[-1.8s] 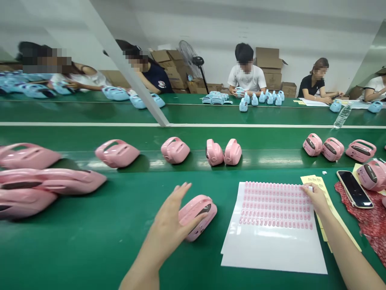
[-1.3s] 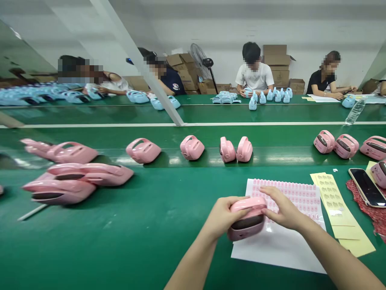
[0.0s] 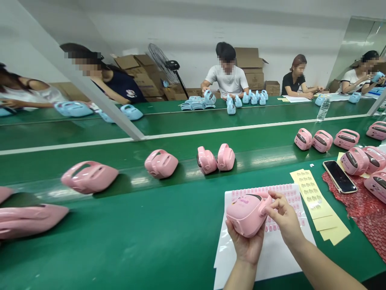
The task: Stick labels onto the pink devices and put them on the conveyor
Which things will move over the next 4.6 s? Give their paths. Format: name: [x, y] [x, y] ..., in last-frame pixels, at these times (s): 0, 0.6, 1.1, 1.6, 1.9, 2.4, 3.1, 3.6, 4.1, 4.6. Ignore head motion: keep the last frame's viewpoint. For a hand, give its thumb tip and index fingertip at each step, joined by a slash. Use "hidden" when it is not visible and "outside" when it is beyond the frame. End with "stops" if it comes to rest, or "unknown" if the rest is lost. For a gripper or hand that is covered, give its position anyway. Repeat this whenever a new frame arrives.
pink device with handle: [247, 213] [246, 217] [241, 223] [252, 232] [254, 236] [256, 237] [251, 169] [245, 137] [302, 141] [302, 141]
pink device with handle: [226, 157] [226, 157] [226, 157] [226, 157] [226, 157] [226, 157] [226, 157] [226, 157] [232, 161] [261, 213]
left hand: [227, 218]/[242, 203] [227, 220]/[245, 206] [222, 222]/[239, 208] [254, 261]/[251, 212] [254, 264]/[256, 216] [257, 265]/[256, 217] [238, 226]/[238, 205] [211, 218]/[218, 204] [221, 210]/[219, 193] [260, 209]/[261, 194]
right hand: [264, 208]/[266, 215] [262, 212]/[263, 218] [290, 186]/[287, 181] [271, 200]/[274, 202] [255, 227]/[258, 227] [258, 229]/[259, 226] [256, 161]/[259, 163] [223, 135]/[228, 131] [223, 151]/[226, 155] [322, 191]/[319, 187]

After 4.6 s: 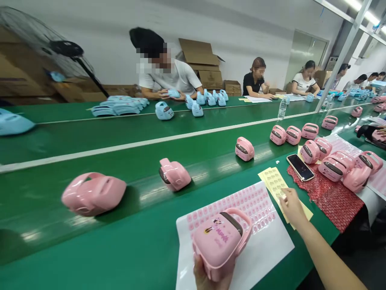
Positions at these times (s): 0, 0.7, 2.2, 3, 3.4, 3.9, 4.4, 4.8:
pink device with handle: [220, 242] [225, 236] [237, 226] [206, 250] [206, 249] [215, 233] stops
left hand: [194, 256]/[201, 229] [203, 230]/[211, 215] [215, 226]/[211, 215] [165, 264]/[172, 241] [159, 274]/[189, 241] [166, 259]/[190, 235] [173, 261]/[194, 236] [176, 261]/[189, 242]
right hand: [277, 200]/[276, 195] [286, 193]/[288, 198] [233, 223]/[235, 228] [280, 203]/[279, 205] [254, 192]/[248, 190] [212, 244]/[217, 248] [211, 245]/[211, 252] [232, 205]/[236, 192]

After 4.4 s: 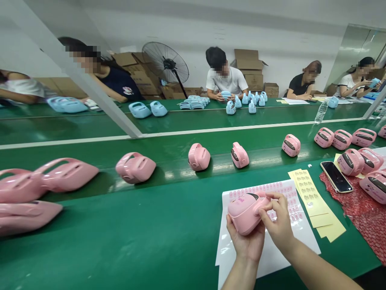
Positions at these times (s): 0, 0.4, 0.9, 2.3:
pink device with handle: [247, 213] [245, 215] [247, 220] [252, 233]
left hand: [234, 212]/[246, 201] [235, 213]/[244, 203] [246, 231]/[233, 199] [253, 261]/[247, 214]
right hand: [260, 209]/[259, 215] [273, 188]/[276, 179] [276, 184]/[276, 187] [256, 225]/[251, 217]

